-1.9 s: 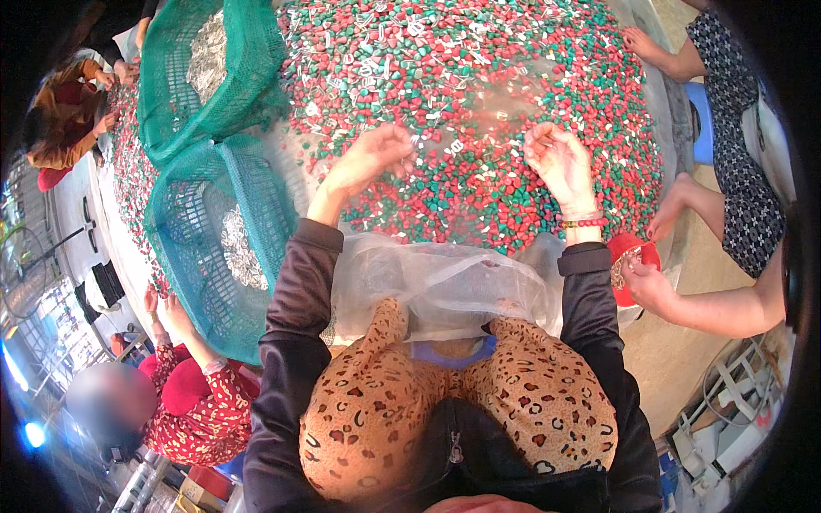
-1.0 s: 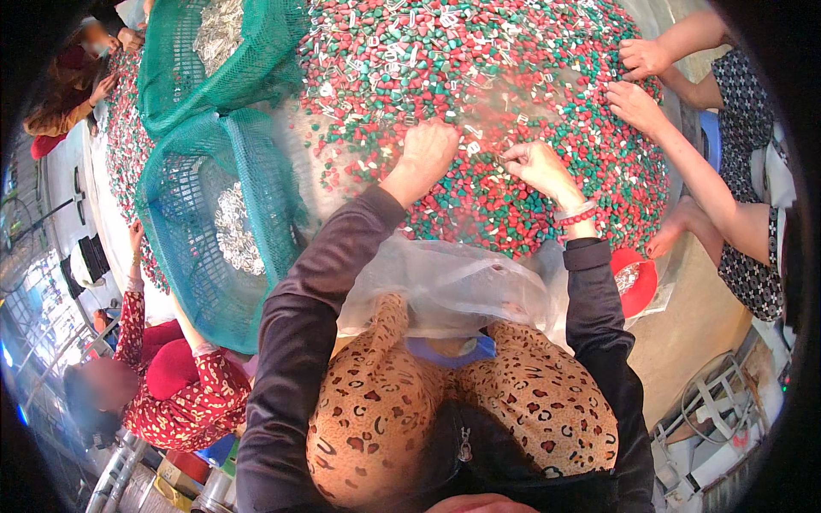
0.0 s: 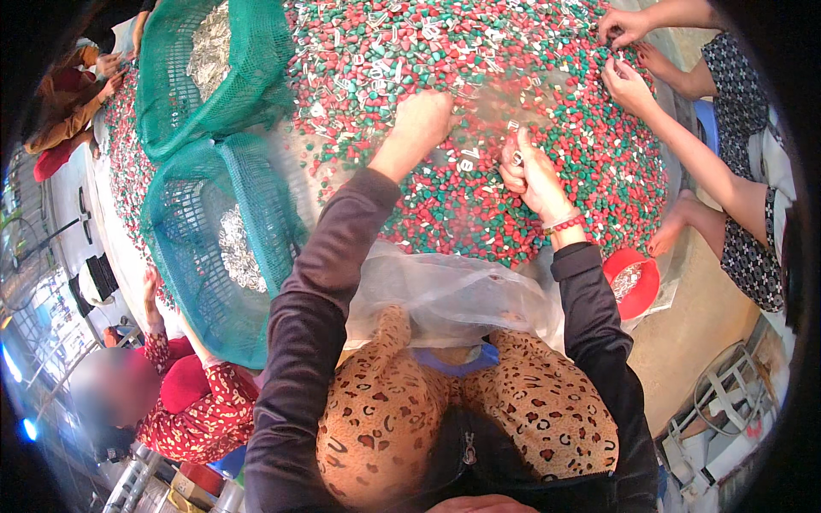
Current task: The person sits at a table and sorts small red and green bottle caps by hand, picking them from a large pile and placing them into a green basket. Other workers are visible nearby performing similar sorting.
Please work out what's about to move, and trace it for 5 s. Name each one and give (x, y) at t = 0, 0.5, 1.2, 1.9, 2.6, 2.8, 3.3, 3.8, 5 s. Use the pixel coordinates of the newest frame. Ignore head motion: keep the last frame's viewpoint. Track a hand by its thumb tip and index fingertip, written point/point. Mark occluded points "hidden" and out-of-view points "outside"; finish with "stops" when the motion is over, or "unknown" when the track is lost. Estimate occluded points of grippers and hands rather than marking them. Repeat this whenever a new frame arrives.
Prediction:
handful of silver metal buckles: (518, 158) (539, 168) hidden hidden hidden hidden (547, 125) hidden hidden
left hand: (445, 114)/(444, 117) (448, 149)/(447, 156) (463, 153)/(460, 148) (458, 144)/(455, 144) (461, 140)/(454, 133) (440, 142)/(440, 142) (473, 100)/(468, 102) (454, 138)/(449, 130) (473, 139)/(467, 134)
right hand: (522, 131)/(515, 161) (539, 148)/(524, 136) (566, 96)/(516, 90) (496, 110)/(508, 109) (515, 143)/(524, 153) (574, 155)/(573, 169) (537, 93)/(529, 111) (499, 137)/(504, 142) (509, 118)/(512, 111)

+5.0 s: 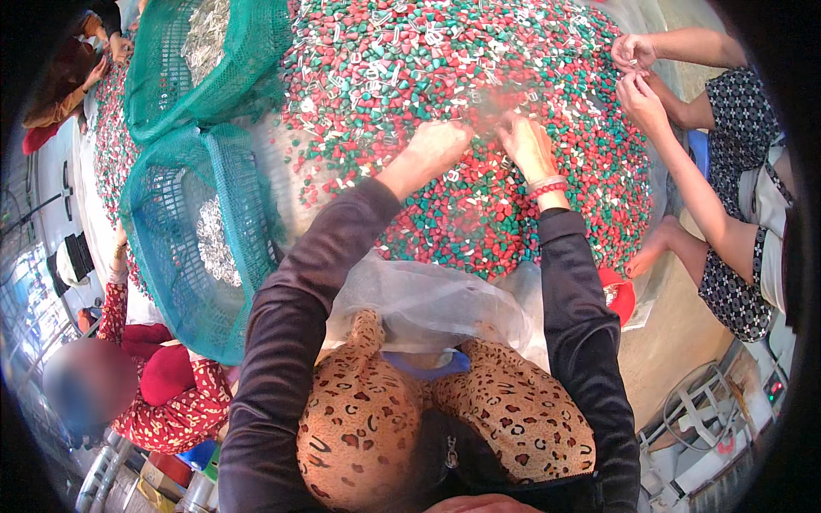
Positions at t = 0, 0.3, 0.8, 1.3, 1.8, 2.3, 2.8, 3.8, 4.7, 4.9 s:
handful of silver metal buckles: hidden (515, 152) (543, 167) (449, 134) (292, 108) (148, 119) hidden hidden hidden hidden
left hand: (464, 148)/(458, 143) (455, 188)/(449, 182) (479, 119)/(484, 114) (438, 147)/(433, 158) (433, 213)/(457, 228) (113, 108)/(137, 73) (318, 131)/(308, 107) (454, 164)/(457, 147) (420, 175)/(430, 165) (426, 183)/(428, 172)
right hand: (502, 130)/(505, 123) (503, 153)/(501, 150) (521, 161)/(513, 166) (578, 185)/(569, 211) (391, 295)/(380, 280) (440, 281)/(421, 258) (452, 219)/(452, 167) (484, 190)/(488, 175) (505, 211)/(505, 186) (504, 216)/(502, 197)

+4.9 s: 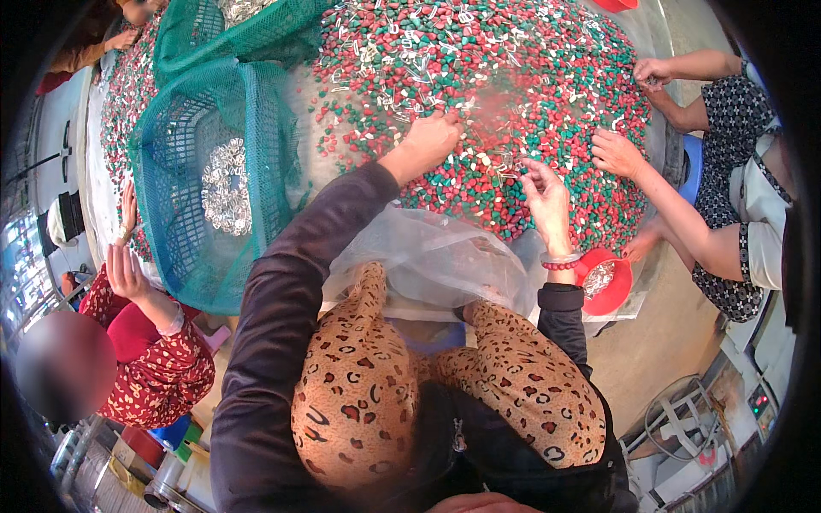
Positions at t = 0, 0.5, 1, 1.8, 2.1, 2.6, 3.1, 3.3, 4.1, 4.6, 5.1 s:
handful of silver metal buckles: hidden hidden (465, 125) hidden hidden (382, 103) (359, 112) (350, 116) hidden hidden (423, 74)
left hand: (450, 141)/(453, 131) (488, 137)/(489, 130) (484, 137)/(477, 136) (468, 128)/(457, 122) (464, 132)/(458, 120) (398, 84)/(409, 93) (396, 114)/(389, 114) (355, 94)/(362, 104) (412, 93)/(409, 99) (514, 120)/(503, 116) (437, 83)/(437, 83)
right hand: (524, 177)/(524, 160) (520, 178)/(524, 175) (491, 191)/(495, 179) (530, 151)/(532, 147) (527, 157)/(529, 160) (587, 160)/(578, 181) (496, 155)/(487, 157) (479, 121)/(479, 120) (509, 130)/(503, 130) (544, 138)/(540, 131) (517, 156)/(515, 145)

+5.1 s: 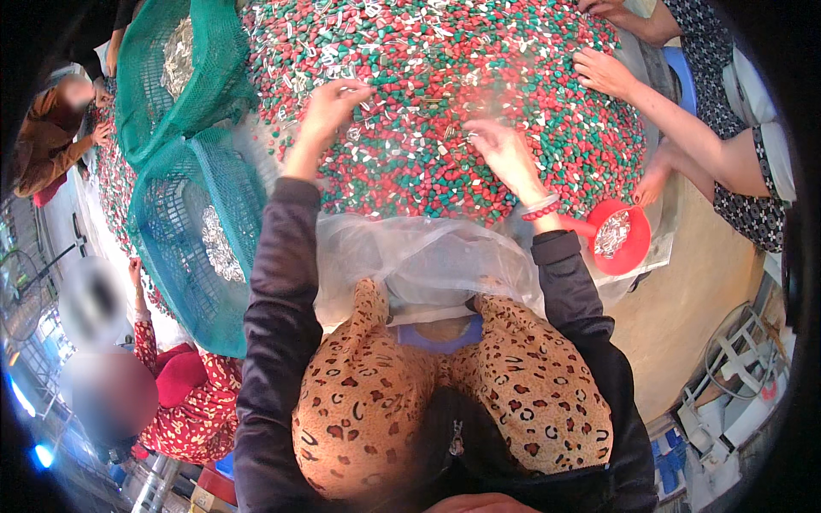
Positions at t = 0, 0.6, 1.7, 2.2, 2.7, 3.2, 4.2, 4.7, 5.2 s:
handful of silver metal buckles: (348, 90) (362, 90) hidden (330, 196) hidden hidden hidden hidden hidden
left hand: (364, 93)/(366, 92) (390, 91)/(387, 87) (279, 138)/(274, 138) (315, 173)/(326, 180) (360, 173)/(385, 177) (75, 131)/(85, 105) (346, 158)/(333, 154) (336, 106)/(332, 107) (360, 139)/(359, 140)
right hand: (475, 140)/(471, 127) (427, 177)/(434, 161) (456, 157)/(453, 153) (432, 161)/(421, 144) (347, 254)/(286, 244) (420, 177)/(387, 142) (396, 105)/(376, 83) (424, 175)/(396, 160) (395, 92)/(384, 80)

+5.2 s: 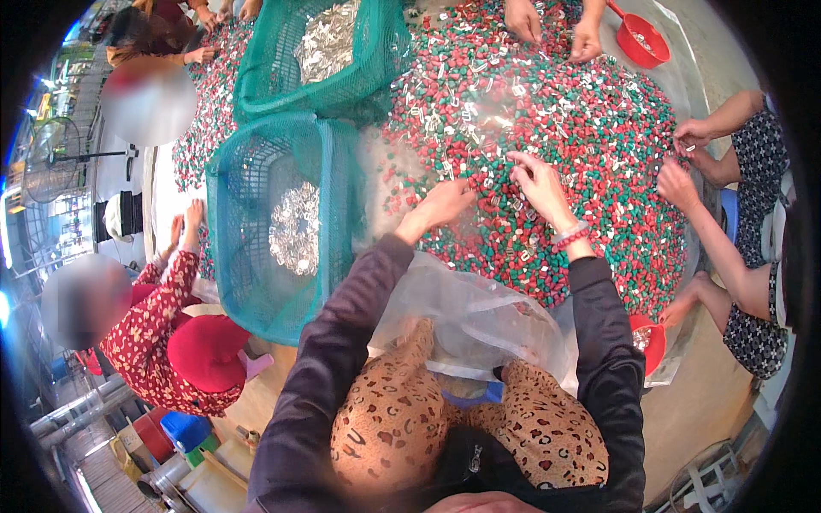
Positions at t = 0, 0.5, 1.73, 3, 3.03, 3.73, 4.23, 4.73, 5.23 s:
small silver metal buckle: hidden hidden hidden (507, 298) (514, 300) (670, 419) (674, 399) (678, 383) (658, 370)
left hand: (472, 194)/(468, 195) (473, 187)/(469, 191) (424, 214)/(416, 203) (475, 328)/(477, 315) (486, 330)/(488, 316) (277, 266)/(276, 259) (298, 250)/(296, 246) (306, 246)/(304, 242) (268, 251)/(267, 247)
right hand: (515, 169)/(509, 156) (481, 202)/(482, 195) (502, 267)/(498, 265) (508, 306)/(505, 302) (518, 306)/(516, 305) (659, 414)/(658, 410) (670, 401)/(669, 396) (679, 390)/(679, 383) (657, 386)/(655, 379)

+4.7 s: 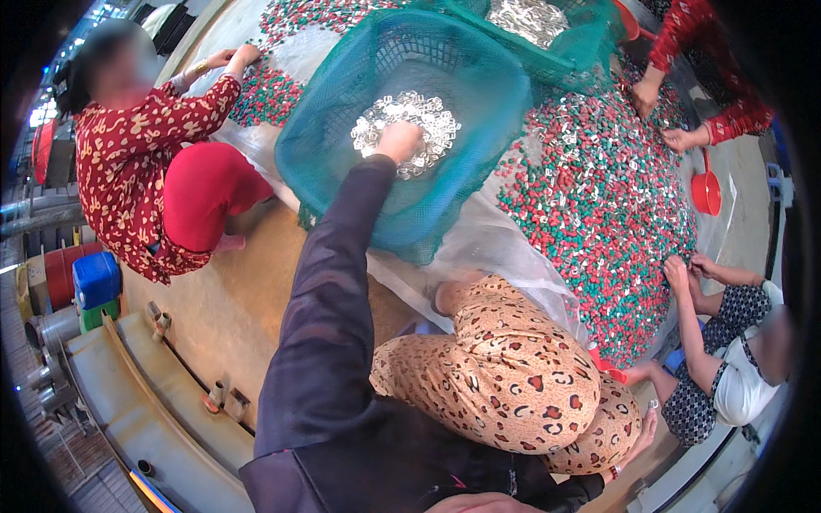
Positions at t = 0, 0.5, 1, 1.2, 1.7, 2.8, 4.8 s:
small silver metal buckle: (653, 405) (643, 389) (632, 405) hidden hidden hidden hidden
left hand: (420, 144)/(418, 141) (426, 117)/(420, 115) (650, 377)/(651, 369) (668, 340)/(663, 329) (699, 232)/(679, 209) (382, 110)/(386, 105) (568, 193)/(581, 191)
right hand: (654, 410)/(653, 406) (640, 400)/(638, 396) (629, 402)/(632, 399) (628, 417)/(630, 410) (671, 244)/(650, 220) (629, 252)/(626, 275) (607, 214)/(606, 209)

